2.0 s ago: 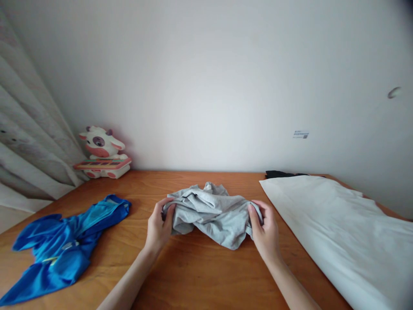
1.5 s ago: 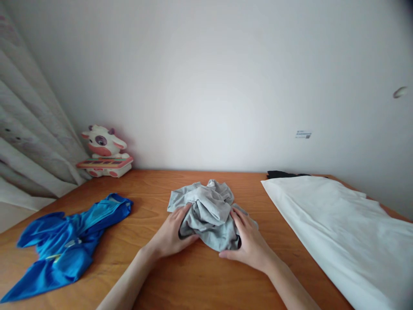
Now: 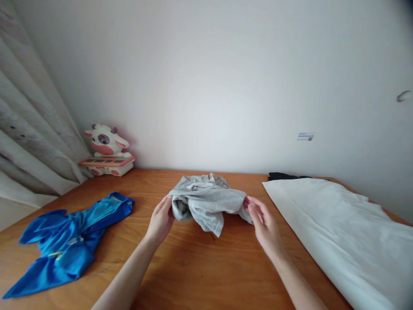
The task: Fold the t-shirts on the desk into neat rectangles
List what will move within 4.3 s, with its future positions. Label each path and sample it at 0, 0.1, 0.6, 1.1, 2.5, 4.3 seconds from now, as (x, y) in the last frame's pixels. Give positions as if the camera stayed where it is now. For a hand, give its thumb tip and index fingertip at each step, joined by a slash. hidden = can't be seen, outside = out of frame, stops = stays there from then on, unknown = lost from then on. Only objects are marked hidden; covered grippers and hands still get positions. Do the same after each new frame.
gray t-shirt: (209, 201) (209, 205) (208, 208) (209, 212) (210, 240) (187, 234)
left hand: (174, 195)/(179, 197) (173, 194)/(179, 194) (185, 220)/(188, 206) (174, 212)/(172, 204) (194, 222)/(195, 209) unknown
right hand: (248, 208)/(245, 200) (238, 217)/(239, 201) (236, 220)/(235, 216) (250, 211)/(249, 205) (230, 223)/(228, 228) (214, 265)/(217, 258)

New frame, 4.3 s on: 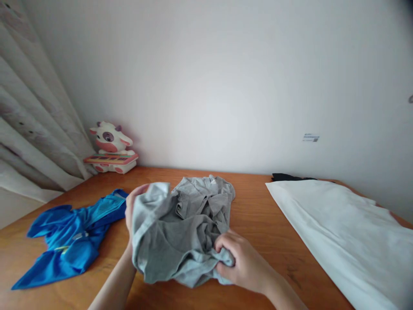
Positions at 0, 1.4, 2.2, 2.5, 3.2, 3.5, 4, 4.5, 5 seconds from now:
gray t-shirt: (190, 232) (214, 233) (220, 239) stops

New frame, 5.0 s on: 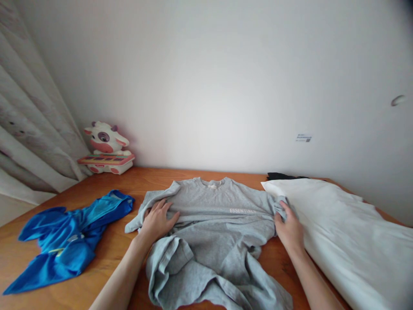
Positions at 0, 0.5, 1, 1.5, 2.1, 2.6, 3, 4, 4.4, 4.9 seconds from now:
gray t-shirt: (215, 238) (214, 237) (214, 237) (213, 235) (211, 235) (211, 229) (211, 226) (211, 224) (213, 223) (211, 227)
left hand: (175, 211)/(171, 204) (176, 212)/(176, 203) (185, 204)/(183, 201) (193, 198)/(190, 189) (197, 197)/(190, 186) (199, 191)/(191, 181) (200, 186)/(192, 177) unknown
right hand: (278, 211)/(280, 202) (259, 209)/(258, 202) (249, 204)/(248, 204) (238, 194)/(237, 188) (222, 194)/(230, 186) (221, 188)/(228, 181) (221, 184)/(228, 178) (221, 181)/(228, 176) (221, 182)/(228, 176) (224, 190)/(224, 189)

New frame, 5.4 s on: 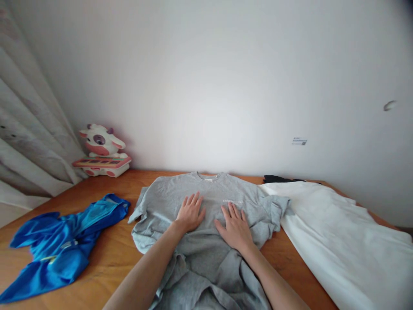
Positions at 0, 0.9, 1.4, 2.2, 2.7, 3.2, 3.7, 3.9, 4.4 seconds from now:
gray t-shirt: (209, 237) (208, 243) (209, 259) (209, 244) stops
left hand: (203, 209)/(202, 199) outside/(157, 292) outside/(112, 299) (182, 252)/(190, 233) (188, 239)/(182, 222) (183, 227)/(179, 213) (201, 214)/(191, 200) (196, 212)/(187, 201) (184, 211)/(176, 203)
right hand: (217, 220)/(223, 206) outside/(246, 295) outside (237, 268)/(233, 246) (234, 249)/(235, 239) (234, 239)/(239, 222) (225, 215)/(233, 204) (226, 216)/(235, 204) (236, 212)/(246, 201)

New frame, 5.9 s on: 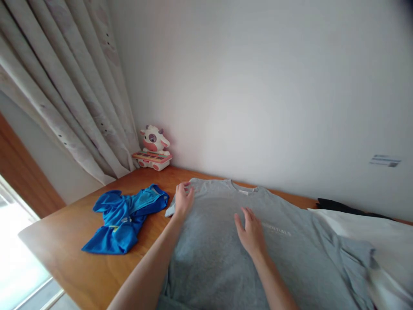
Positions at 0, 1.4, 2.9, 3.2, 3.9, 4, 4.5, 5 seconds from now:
gray t-shirt: (248, 248) (244, 252) (242, 251) (238, 253) (239, 254) (239, 254) (251, 251) (251, 242)
left hand: (189, 188)/(189, 185) (185, 178)/(182, 169) (180, 219)/(188, 215) (185, 223)/(191, 222) (186, 222)/(192, 218) (187, 224)/(191, 222) (189, 212)/(193, 209) (218, 193)/(212, 184)
right hand: (237, 216)/(240, 208) (239, 218)/(240, 211) (229, 204)/(226, 197) (231, 204)/(226, 201) (228, 202)/(226, 198) (228, 203)/(226, 198) (226, 206)/(225, 204) (227, 206)/(224, 204)

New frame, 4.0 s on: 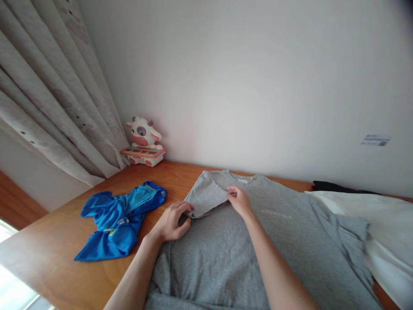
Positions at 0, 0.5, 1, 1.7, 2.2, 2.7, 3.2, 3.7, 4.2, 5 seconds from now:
gray t-shirt: (244, 243) (255, 238) (253, 229) (258, 233) (257, 234) (260, 238) stops
left hand: (189, 220)/(193, 217) (190, 207)/(193, 203) (217, 184)/(210, 176) (210, 182)/(207, 175) (210, 188)/(213, 184) (205, 216)/(209, 201) (206, 210)/(207, 201) (195, 199)/(200, 194) (206, 210)/(208, 203) (208, 219)/(209, 220)
right hand: (228, 194)/(226, 189) (227, 197)/(225, 195) (227, 197)/(224, 195) (229, 195)/(229, 193) (229, 195)/(228, 193) (230, 195)/(229, 194) (229, 195)/(228, 192) (229, 196)/(229, 193) (228, 195)/(229, 194) (217, 203)/(221, 197)

